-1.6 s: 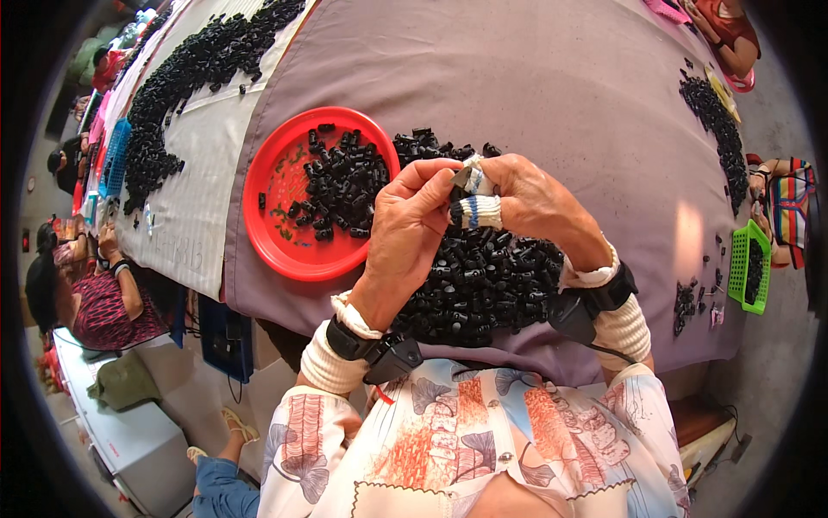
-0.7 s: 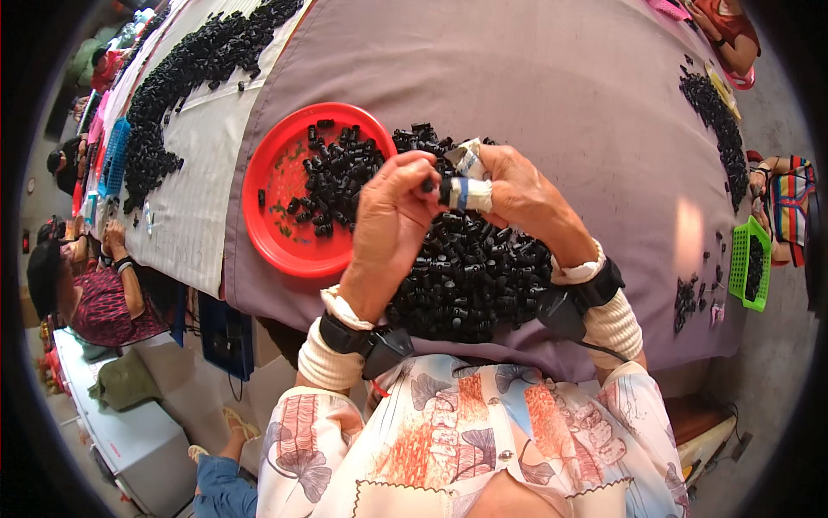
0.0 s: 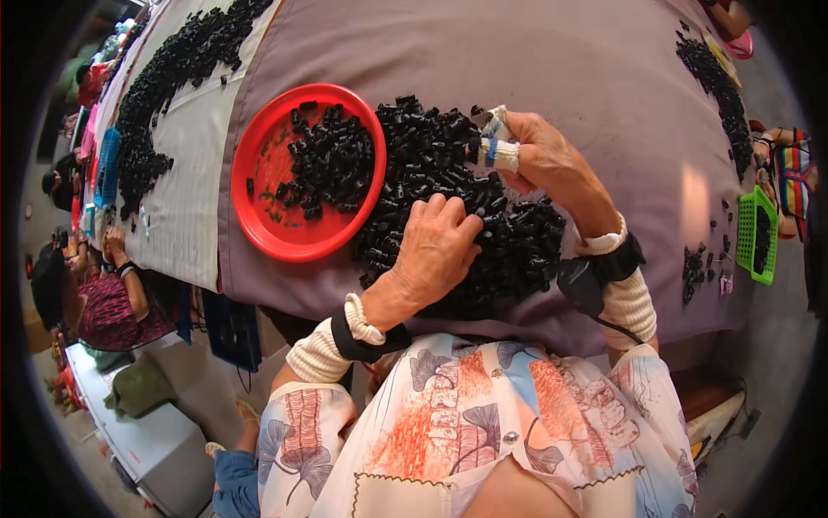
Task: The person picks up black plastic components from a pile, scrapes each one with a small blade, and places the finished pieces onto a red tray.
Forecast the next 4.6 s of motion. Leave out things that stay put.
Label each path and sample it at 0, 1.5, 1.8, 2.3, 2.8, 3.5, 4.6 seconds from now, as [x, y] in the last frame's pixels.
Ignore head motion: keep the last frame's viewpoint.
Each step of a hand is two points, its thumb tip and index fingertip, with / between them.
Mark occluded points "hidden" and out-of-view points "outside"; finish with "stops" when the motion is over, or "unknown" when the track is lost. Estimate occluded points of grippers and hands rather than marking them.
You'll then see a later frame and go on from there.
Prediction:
small metal blade: [481, 119] [446, 116] [443, 118] [440, 129] [441, 136] stops
black plastic component: hidden [422, 134] [416, 134] [429, 141] [431, 153] stops
left hand: [470, 247]/[476, 227] [401, 133]/[412, 106] [397, 132]/[410, 106] [409, 134]/[426, 116] [413, 133]/[433, 123] stops
right hand: [494, 152]/[497, 160] [432, 156]/[449, 147] [439, 158]/[455, 151] [443, 169]/[463, 159] [446, 173]/[459, 168] [436, 178]/[457, 170] [433, 183]/[463, 168]

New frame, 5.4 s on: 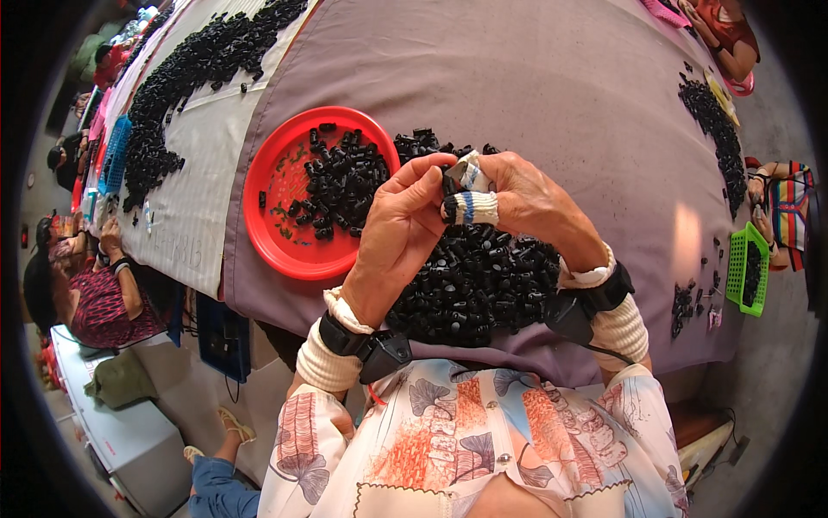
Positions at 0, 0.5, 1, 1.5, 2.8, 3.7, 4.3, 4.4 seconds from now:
small metal blade: [457, 171] [458, 171] [456, 178] [459, 160] [485, 162] [478, 165] stops
left hand: [424, 167]/[448, 154] [431, 170]/[450, 159] [439, 172]/[450, 160] [432, 169]/[444, 155] [490, 249]/[491, 236] [425, 187]/[435, 165] stops
right hand: [454, 207]/[474, 201] [451, 213]/[476, 201] [455, 216]/[475, 205] [455, 202]/[467, 197] [503, 190]/[499, 194] [463, 203]/[461, 192] [451, 210]/[459, 194] [451, 209]/[461, 193]

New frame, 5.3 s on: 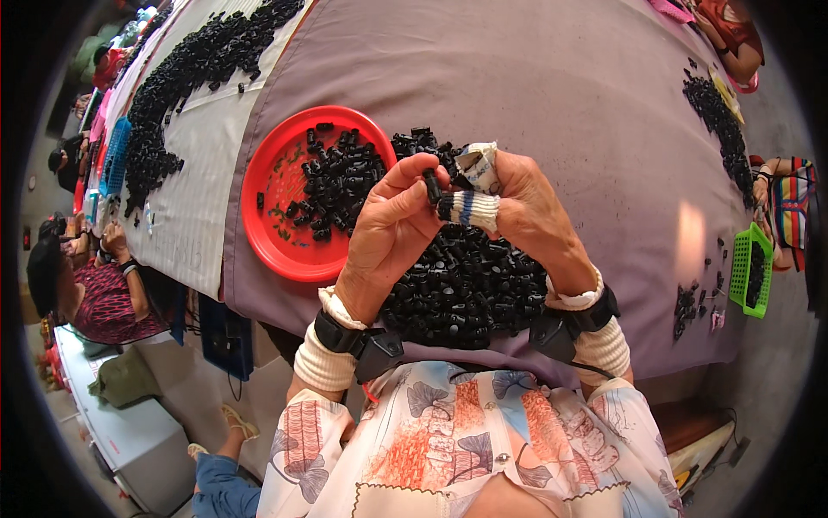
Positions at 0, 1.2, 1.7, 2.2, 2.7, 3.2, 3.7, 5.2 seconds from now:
small metal blade: [467, 161] [469, 162] [476, 156] [461, 166] [456, 172] [457, 176] [467, 164] [450, 174]
black plastic component: [432, 185] [441, 181] [443, 180] [439, 179] [445, 182] [450, 191] [452, 179] [411, 185]
left hand: [412, 182]/[429, 151] [420, 173]/[436, 159] [428, 175]/[442, 157] [423, 176]/[439, 155] [431, 175]/[449, 157] [436, 177]/[454, 163] [437, 172]/[453, 155] [385, 168]/[415, 160]
right hand: [450, 202]/[458, 189] [450, 193]/[457, 195] [452, 188]/[460, 183] [458, 202]/[469, 196] [456, 206]/[471, 202] [465, 210]/[474, 209] [459, 200]/[471, 206] [441, 211]/[460, 210]

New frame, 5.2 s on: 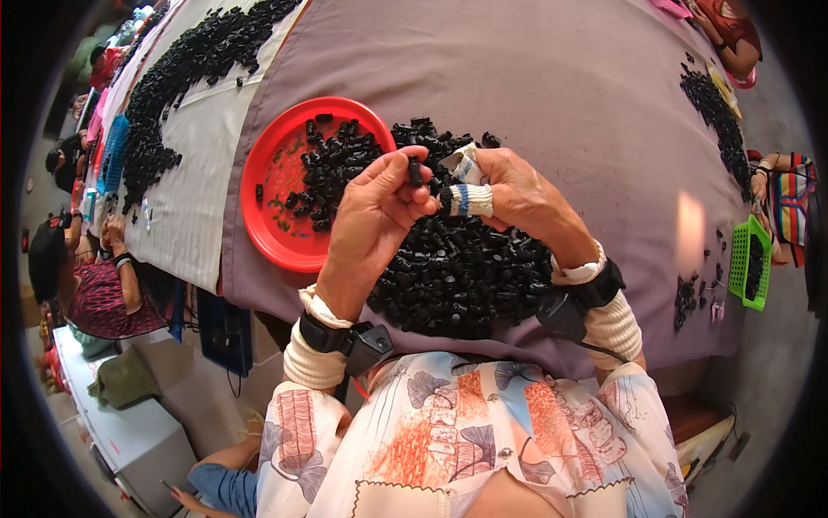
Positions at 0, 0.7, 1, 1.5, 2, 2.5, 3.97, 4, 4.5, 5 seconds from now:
small metal blade: [453, 161] [445, 169] [439, 172] [485, 147] [505, 147] [450, 163] [449, 171] [450, 169] [457, 161] [454, 169]
black plastic component: [414, 171] [436, 184] [433, 187] hidden hidden hidden hidden hidden hidden hidden
black plastic component: hidden hidden hidden hidden hidden [426, 171] [441, 181] [443, 181] [445, 174] [448, 182]
left hand: [388, 154]/[418, 146] [418, 158]/[442, 158] [418, 156]/[439, 154] [462, 211]/[463, 194] [487, 219]/[491, 198] [408, 169]/[429, 147] [428, 162]/[448, 155] stops
right hand: [444, 197]/[463, 197] [444, 203]/[460, 199] [444, 197]/[456, 193] [506, 177]/[496, 182] [517, 179]/[512, 186] [445, 200]/[460, 196] [454, 199]/[470, 194] stops

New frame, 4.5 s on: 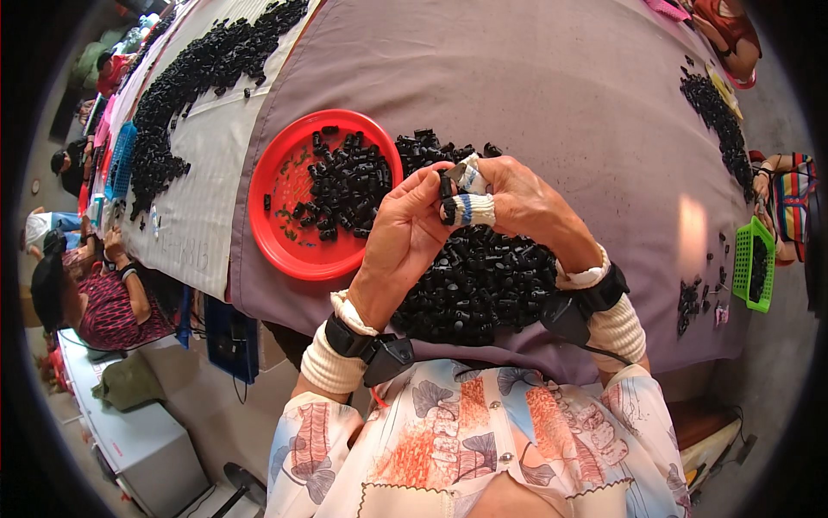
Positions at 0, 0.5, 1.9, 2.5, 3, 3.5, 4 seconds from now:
small metal blade: [457, 172] [454, 180] [527, 171] [538, 191] [533, 196] [510, 209] [518, 201]
left hand: [424, 171]/[450, 163] [430, 173]/[452, 166] [103, 258]/[192, 119] [164, 209]/[243, 93] [242, 154]/[324, 41] [285, 156]/[360, 44] [226, 207]/[291, 83]
right hand: [451, 211]/[471, 204] [456, 212]/[471, 204] [519, 195]/[522, 203] [529, 209]/[533, 217] [522, 225]/[528, 231] [500, 228]/[512, 235] [511, 225]/[520, 230]

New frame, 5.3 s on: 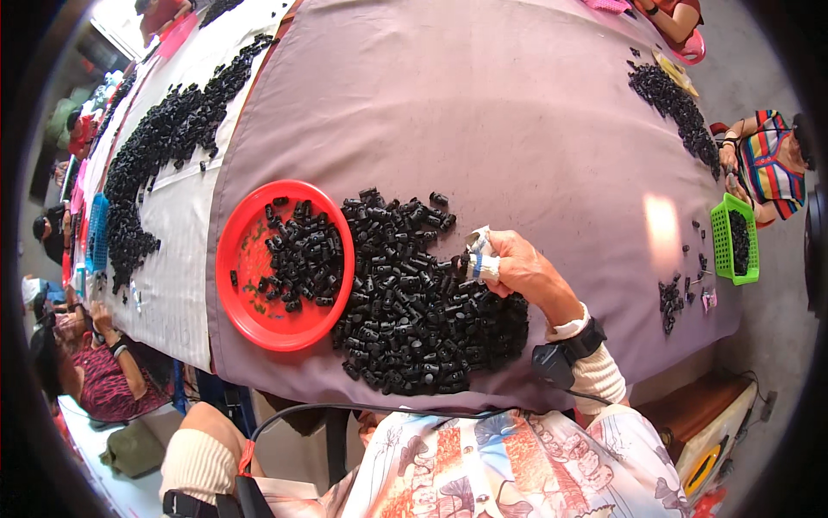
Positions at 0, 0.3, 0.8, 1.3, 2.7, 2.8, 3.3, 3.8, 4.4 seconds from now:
small metal blade: [472, 240] [473, 237] [474, 226] [494, 217] [406, 232] [405, 233] [407, 232] [412, 225] [410, 242]
left hand: [209, 413]/[211, 353] [229, 435]/[227, 384] [416, 286]/[419, 276] [462, 272]/[462, 256] [356, 240]/[386, 230] [359, 240]/[387, 231] [364, 240]/[389, 232] [374, 244]/[390, 228] [371, 245]/[388, 236]
right hand: [473, 266]/[480, 272] [467, 260]/[478, 267] [473, 245]/[480, 252] [491, 238]/[501, 246] [413, 269]/[417, 255] [413, 268]/[418, 255] [408, 271]/[413, 258] [410, 257]/[412, 250] [407, 276]/[422, 268]

